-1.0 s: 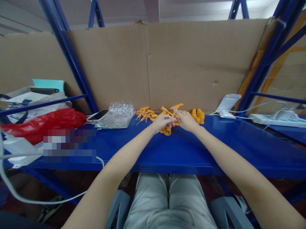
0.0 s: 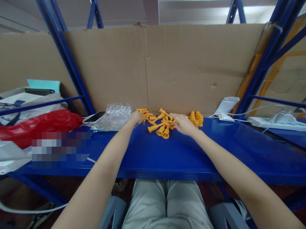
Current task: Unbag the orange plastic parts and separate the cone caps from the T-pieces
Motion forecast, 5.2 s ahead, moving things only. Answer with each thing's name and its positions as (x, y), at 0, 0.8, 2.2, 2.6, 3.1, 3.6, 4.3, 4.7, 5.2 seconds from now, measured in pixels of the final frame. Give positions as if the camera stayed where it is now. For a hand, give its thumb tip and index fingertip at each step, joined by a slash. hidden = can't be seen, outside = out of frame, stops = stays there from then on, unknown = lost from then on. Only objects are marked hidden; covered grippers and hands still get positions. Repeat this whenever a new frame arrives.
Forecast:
orange T-piece with metal spiral: (164, 122) (164, 122) (158, 111) (163, 110) (161, 116) (162, 116) (160, 114) (160, 114) (160, 117)
orange cone cap: (153, 128) (153, 128) (168, 122) (174, 117) stops
right hand: (174, 122)/(168, 115) (173, 124)/(167, 121) (165, 126)/(166, 122) (172, 119)/(172, 119) (171, 122)/(170, 120) (174, 119)/(171, 114) (174, 114)/(172, 113) (174, 120)/(172, 114) (175, 120)/(171, 115)

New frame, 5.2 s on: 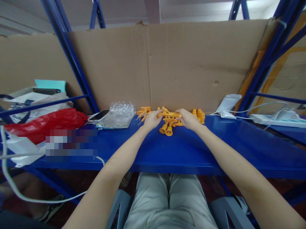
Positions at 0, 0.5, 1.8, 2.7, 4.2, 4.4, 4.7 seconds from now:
orange cone cap: (175, 115) (175, 113) (175, 115) (183, 112) hidden (202, 121) (202, 121)
right hand: (177, 117)/(173, 113) (175, 114)/(175, 112) (177, 116)/(173, 113) (185, 114)/(182, 111) unknown

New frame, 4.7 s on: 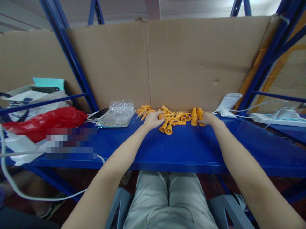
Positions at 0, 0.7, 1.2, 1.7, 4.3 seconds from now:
orange T-piece with metal spiral: (162, 116) (165, 112) (167, 116) (176, 111) (145, 109)
left hand: (163, 118)/(164, 113) (161, 115)/(168, 112) (163, 116)/(170, 113) (164, 117)/(170, 113) (145, 114)/(147, 113)
right hand: (199, 121)/(200, 119) (171, 123)/(163, 118) (169, 127)/(164, 120) (172, 119)/(171, 115) (175, 120)/(170, 118)

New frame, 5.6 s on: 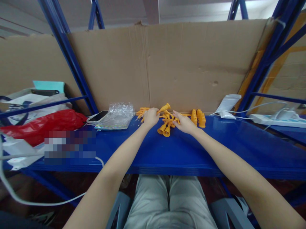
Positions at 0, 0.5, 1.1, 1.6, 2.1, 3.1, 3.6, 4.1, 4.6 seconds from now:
orange T-piece with metal spiral: (156, 113) (162, 111) (161, 115) (161, 114) (161, 113) (161, 115) (162, 117) (163, 118) (161, 120)
orange cone cap: (165, 107) (174, 115) (175, 115) (173, 116) (174, 115) (176, 115) (176, 115) (177, 115) (183, 112)
left hand: (158, 113)/(159, 112) (163, 116)/(164, 115) (163, 119)/(164, 112) (159, 117)/(162, 111) (159, 116)/(162, 110) (161, 117)/(162, 111) (163, 119)/(163, 113) (164, 120)/(163, 115) (163, 123)/(162, 122)
right hand: (172, 121)/(171, 110) (172, 116)/(173, 115) (173, 116)/(175, 114) (173, 117)/(174, 115) (175, 117)/(174, 113) (178, 117)/(173, 112) (181, 117)/(177, 114) (182, 116)/(177, 113) (186, 114)/(183, 110)

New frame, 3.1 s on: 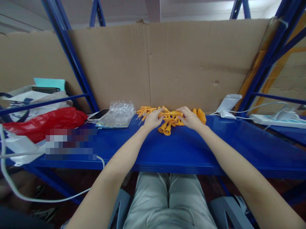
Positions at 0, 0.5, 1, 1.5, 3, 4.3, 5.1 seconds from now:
orange T-piece with metal spiral: (163, 114) (163, 116) (164, 117) (162, 118) (161, 117) (175, 109) (176, 106)
orange cone cap: (177, 114) (178, 114) (178, 114) (184, 111) (205, 126) stops
left hand: (162, 116)/(163, 109) (164, 118)/(164, 112) (166, 119)/(164, 114) (164, 122)/(163, 120) (161, 119)/(162, 114) (166, 115)/(169, 113) (174, 118)/(173, 120)
right hand: (179, 116)/(174, 111) (182, 116)/(178, 113) (183, 115)/(178, 112) (187, 113)/(184, 109) unknown

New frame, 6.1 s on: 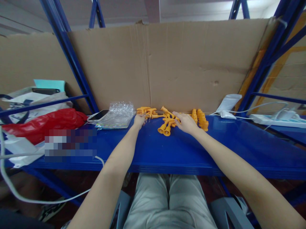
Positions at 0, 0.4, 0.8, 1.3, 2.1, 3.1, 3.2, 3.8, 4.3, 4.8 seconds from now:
orange T-piece with metal spiral: (151, 114) (151, 114) (151, 114) (151, 114) (151, 114) (163, 109) (165, 108) (164, 107) (164, 110) (162, 110)
orange cone cap: (158, 116) (158, 116) (158, 116) (158, 116) (161, 116) (171, 114) (171, 117) (172, 117) (175, 115) (174, 113)
right hand: (175, 119)/(172, 112) (175, 119)/(171, 113) (175, 120)/(170, 114) (175, 120)/(170, 116) (175, 119)/(170, 116) (172, 120)/(168, 115) (170, 121)/(167, 113) (169, 121)/(167, 111) (173, 116)/(172, 110) (176, 111)/(175, 113)

